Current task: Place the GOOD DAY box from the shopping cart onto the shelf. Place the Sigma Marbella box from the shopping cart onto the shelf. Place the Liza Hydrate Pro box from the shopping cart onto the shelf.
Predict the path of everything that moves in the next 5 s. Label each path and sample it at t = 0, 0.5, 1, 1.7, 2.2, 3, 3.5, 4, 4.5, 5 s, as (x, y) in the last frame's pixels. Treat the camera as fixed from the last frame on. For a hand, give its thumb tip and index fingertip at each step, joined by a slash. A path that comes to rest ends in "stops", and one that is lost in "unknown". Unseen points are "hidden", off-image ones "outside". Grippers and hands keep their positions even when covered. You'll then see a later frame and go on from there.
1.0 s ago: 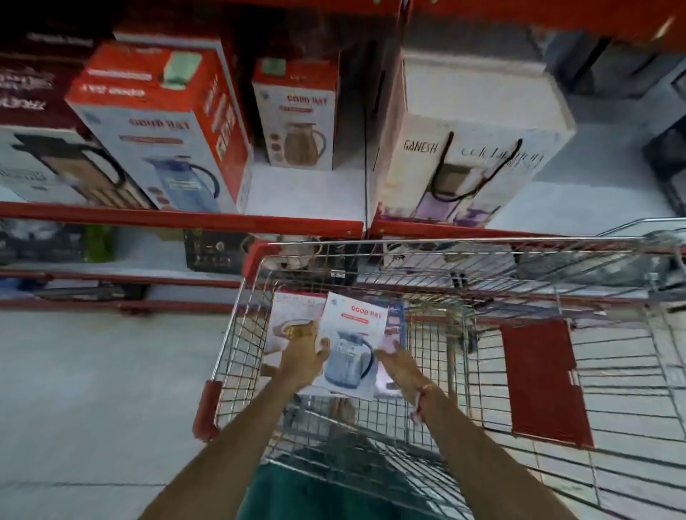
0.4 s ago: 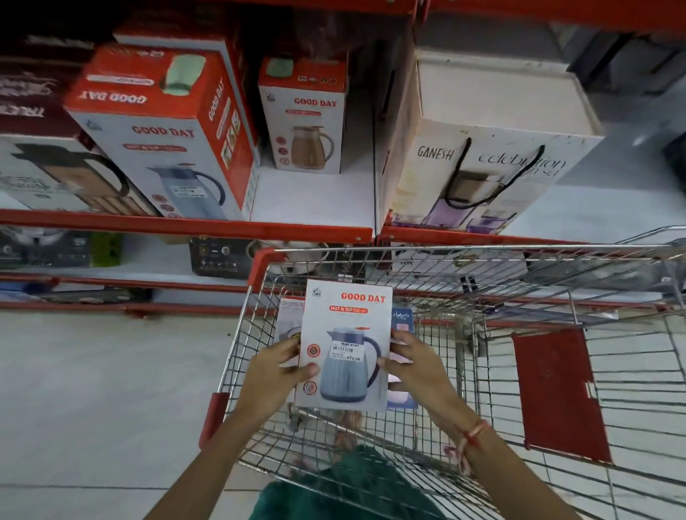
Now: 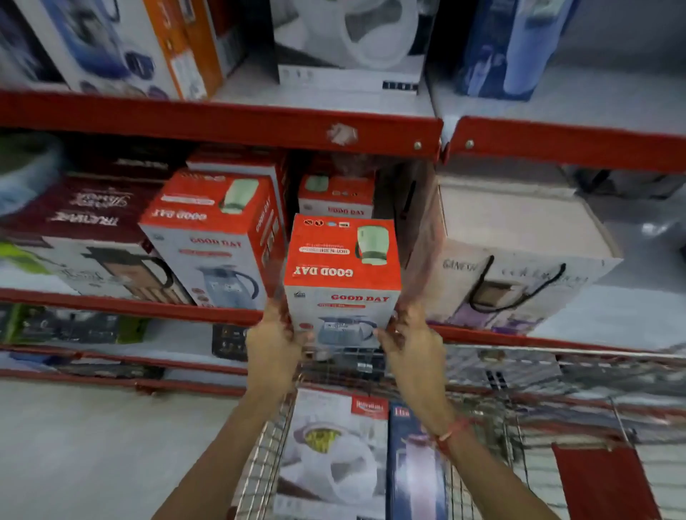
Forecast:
red and white GOOD DAY jug box: (342, 284) (331, 262) (327, 254) stops
white Sigma Marbella casserole box: (334, 459) (334, 459) (334, 459) (335, 447) (344, 472) outside outside outside stops
left hand: (312, 329)/(288, 302) (303, 295)/(289, 275) (295, 355)/(293, 335) (294, 460)/(291, 447) (277, 482)/(274, 454) (220, 102)/(195, 42) outside (259, 48)/outside (287, 103)/(279, 78) (366, 392)/(369, 380)
right hand: (379, 330)/(392, 304) (358, 296)/(371, 280) (367, 370)/(366, 363) (375, 463)/(378, 450) (427, 478)/(430, 454) (461, 85)/(508, 32) outside (414, 60)/outside (433, 84)/(439, 61) (418, 402)/(417, 399)

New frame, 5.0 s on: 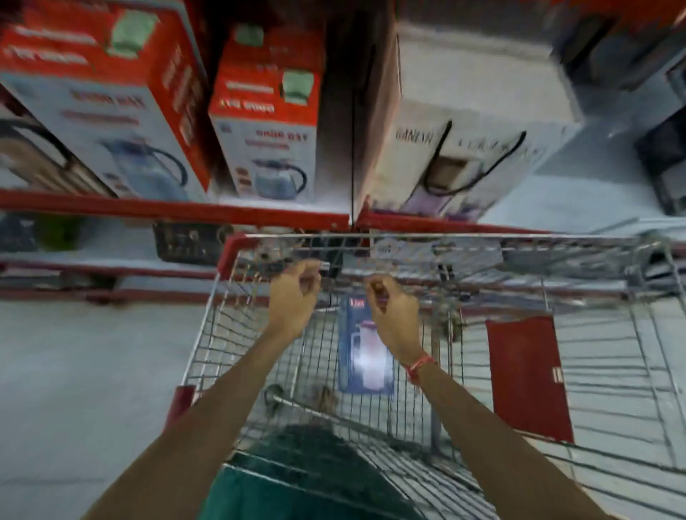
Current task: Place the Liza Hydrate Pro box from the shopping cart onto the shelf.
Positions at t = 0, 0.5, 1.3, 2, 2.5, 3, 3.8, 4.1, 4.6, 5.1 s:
blue Liza Hydrate Pro box with pink tumbler picture: (367, 345) (366, 340) (370, 243) outside outside outside stops
left hand: (315, 279)/(319, 268) (349, 353)/(350, 357) (314, 303)/(319, 244) outside outside outside outside outside outside (193, 76)/(240, 110)
right hand: (366, 286)/(366, 284) (384, 341)/(385, 336) (428, 288)/(440, 237) outside outside outside outside outside outside (271, 145)/(300, 99)

